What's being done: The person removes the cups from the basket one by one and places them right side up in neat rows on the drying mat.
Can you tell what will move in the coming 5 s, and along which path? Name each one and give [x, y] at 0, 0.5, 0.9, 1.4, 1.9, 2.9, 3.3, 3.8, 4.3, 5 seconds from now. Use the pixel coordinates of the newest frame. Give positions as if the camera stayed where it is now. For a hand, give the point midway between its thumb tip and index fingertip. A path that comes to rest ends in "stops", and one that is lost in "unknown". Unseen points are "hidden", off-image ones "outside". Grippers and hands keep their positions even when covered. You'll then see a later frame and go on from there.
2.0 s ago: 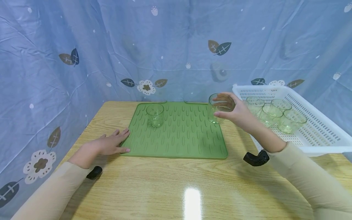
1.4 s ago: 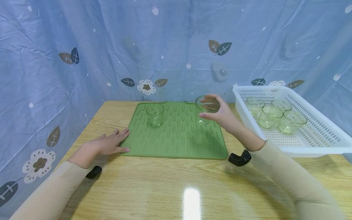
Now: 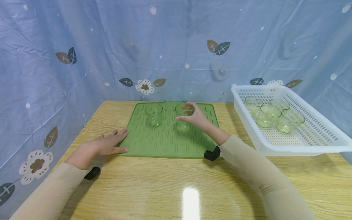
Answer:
right hand: [182, 110] [181, 111] [181, 110] [181, 111] [181, 112] [187, 111] [192, 110] [197, 110] [200, 118] [214, 108]

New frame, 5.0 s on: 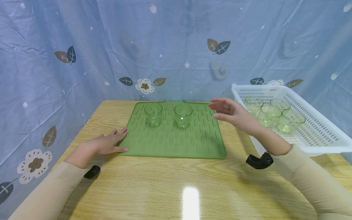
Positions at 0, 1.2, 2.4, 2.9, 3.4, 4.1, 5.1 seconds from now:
clear green glass cup: [290, 122] [290, 122] [290, 122] [289, 121] [290, 120] [292, 118] [300, 109]
right hand: [214, 108] [281, 76] [291, 111] [292, 117] unknown

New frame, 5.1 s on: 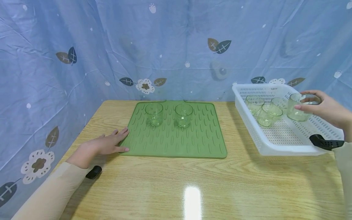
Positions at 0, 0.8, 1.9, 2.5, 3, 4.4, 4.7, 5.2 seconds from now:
clear green glass cup: [301, 108] [296, 101] [265, 95] [249, 96] [234, 100] [211, 116] stops
right hand: [301, 97] [293, 92] [265, 86] [248, 88] [232, 92] [210, 111] stops

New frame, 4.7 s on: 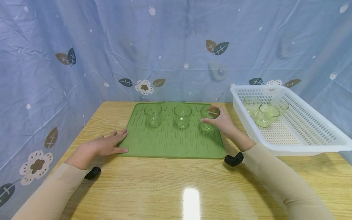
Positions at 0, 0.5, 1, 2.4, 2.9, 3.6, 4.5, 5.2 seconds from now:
right hand: [207, 113] [207, 113] [208, 112] [208, 113] [211, 112] [219, 112] [219, 118] [246, 85]

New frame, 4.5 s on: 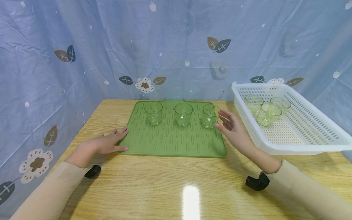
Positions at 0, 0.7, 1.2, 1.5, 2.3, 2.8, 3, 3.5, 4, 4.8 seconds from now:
right hand: [220, 117] [249, 83] [273, 67] [273, 77] [282, 103] [280, 112] [276, 112] [271, 112] [271, 112] [272, 109]

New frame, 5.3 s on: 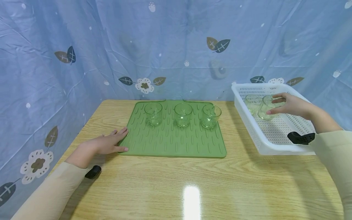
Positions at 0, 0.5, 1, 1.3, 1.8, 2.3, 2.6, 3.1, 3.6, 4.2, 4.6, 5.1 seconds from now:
clear green glass cup: [270, 108] [268, 105] [269, 99] [269, 97] [259, 97] [246, 98] [236, 100] [220, 105] [203, 111] [180, 122] [169, 126] [159, 131]
right hand: [273, 104] [270, 100] [269, 92] [267, 88] [256, 90] [242, 92] [233, 94] [217, 99] [199, 107] [175, 118] [165, 123] [155, 128]

